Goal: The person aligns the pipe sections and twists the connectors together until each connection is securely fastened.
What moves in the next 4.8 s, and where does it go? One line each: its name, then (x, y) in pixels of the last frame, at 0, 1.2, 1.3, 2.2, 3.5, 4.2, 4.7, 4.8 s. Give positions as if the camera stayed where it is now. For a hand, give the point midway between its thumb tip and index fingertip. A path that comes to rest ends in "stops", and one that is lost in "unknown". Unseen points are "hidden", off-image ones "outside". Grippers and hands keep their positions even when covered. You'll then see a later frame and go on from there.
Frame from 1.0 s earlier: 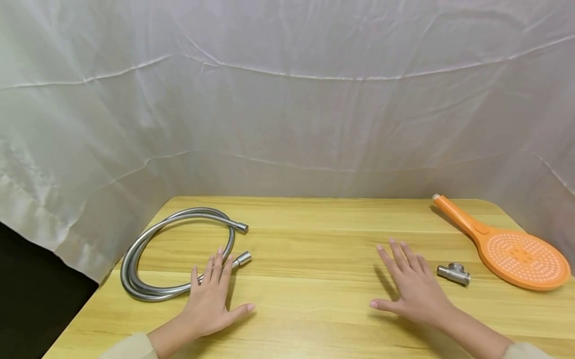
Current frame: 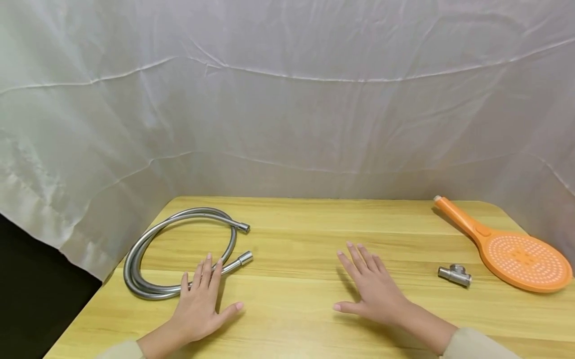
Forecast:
left hand: (234, 281) (217, 281) (215, 281) (208, 284) (209, 285) stops
right hand: (336, 277) (280, 269) (275, 269) (245, 273) (219, 275) (215, 282) stops

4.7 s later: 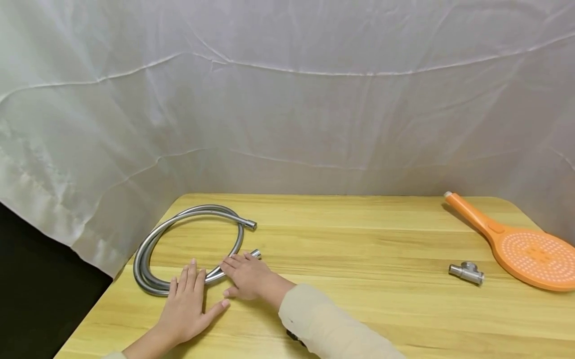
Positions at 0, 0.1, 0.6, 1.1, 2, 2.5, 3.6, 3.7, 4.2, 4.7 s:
coiled silver shower hose: (192, 250) (193, 251) (194, 251) (195, 251) (196, 250) (201, 251) hidden hidden (211, 252) (217, 252)

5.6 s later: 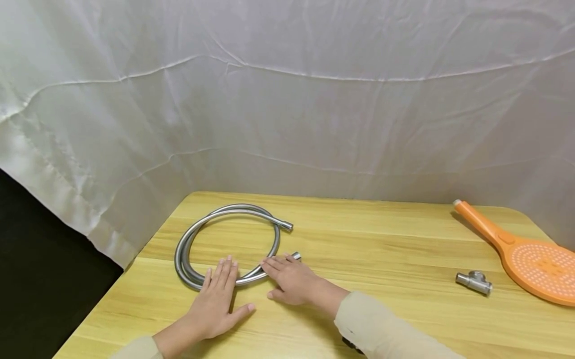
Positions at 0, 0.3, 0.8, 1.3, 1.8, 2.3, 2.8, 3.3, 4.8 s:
coiled silver shower hose: (231, 247) (233, 248) (236, 248) (239, 249) (243, 249) (243, 248) (245, 248) (248, 248) hidden

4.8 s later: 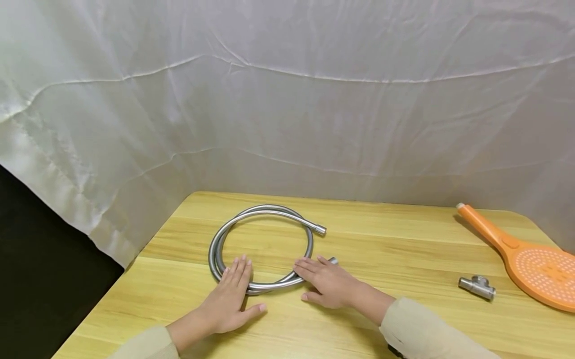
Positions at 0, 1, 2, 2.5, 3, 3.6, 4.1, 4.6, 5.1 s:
coiled silver shower hose: hidden (270, 251) (276, 252) (280, 252) (284, 253) (289, 253) (291, 253) (293, 254) (298, 256)

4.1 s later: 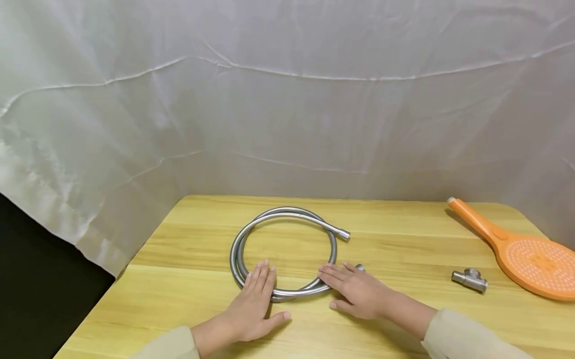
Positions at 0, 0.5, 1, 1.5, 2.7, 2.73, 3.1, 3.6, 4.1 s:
coiled silver shower hose: (286, 254) (288, 255) (293, 256) (298, 255) (307, 255) (307, 255) (310, 255) (313, 255) (317, 255)
right hand: (325, 287) (328, 289) (333, 290) (339, 289) (348, 289) (348, 289) (350, 289) (354, 288) (359, 288)

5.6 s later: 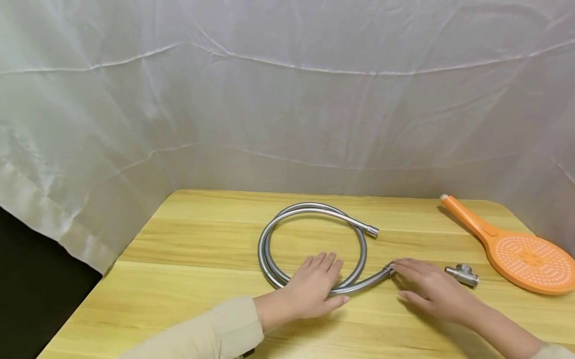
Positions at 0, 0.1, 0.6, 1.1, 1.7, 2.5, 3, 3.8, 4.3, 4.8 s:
small metal T-shaped valve connector: (462, 275) (462, 275) (462, 275) (462, 275) (462, 275) (461, 275) (461, 275) (461, 276) (454, 275) (432, 273)
left hand: (347, 279) (348, 278) (359, 277) (376, 280) (389, 278) (389, 280) (388, 277) (391, 280) (385, 281) (383, 280)
right hand: (394, 280) (399, 280) (416, 277) (438, 272) (454, 275) (455, 275) (458, 274) (459, 278) (454, 277) (430, 274)

